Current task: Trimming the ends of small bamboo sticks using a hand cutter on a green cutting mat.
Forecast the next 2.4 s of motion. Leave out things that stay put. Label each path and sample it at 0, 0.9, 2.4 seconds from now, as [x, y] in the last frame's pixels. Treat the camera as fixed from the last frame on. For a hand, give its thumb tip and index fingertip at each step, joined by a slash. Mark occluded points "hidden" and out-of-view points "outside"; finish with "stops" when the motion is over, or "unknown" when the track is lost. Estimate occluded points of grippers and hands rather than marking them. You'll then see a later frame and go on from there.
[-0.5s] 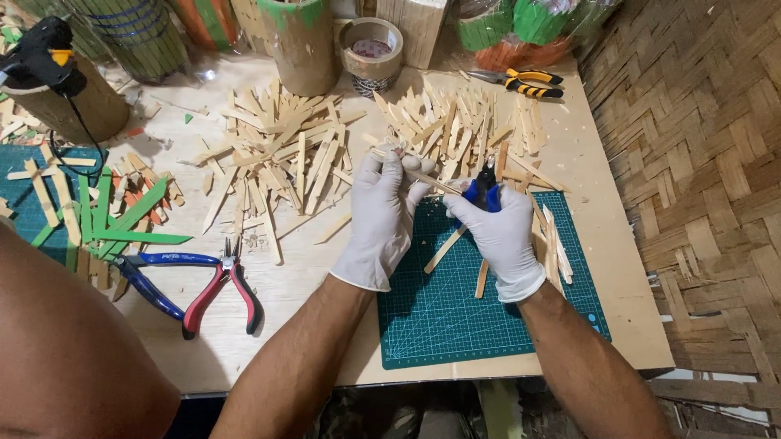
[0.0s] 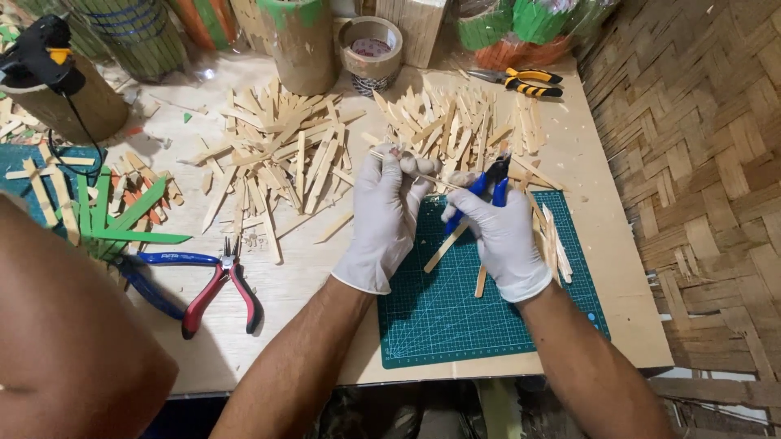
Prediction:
blue-handled cutter: [487, 188] [522, 179] [501, 189]
flat pale bamboo stick: [436, 182] [443, 168] [453, 211]
left hand: [387, 148]/[400, 152] [408, 168]/[381, 113] [444, 212]/[450, 219]
right hand: [441, 191]/[452, 178] [474, 189]/[490, 178] [466, 216]/[472, 210]

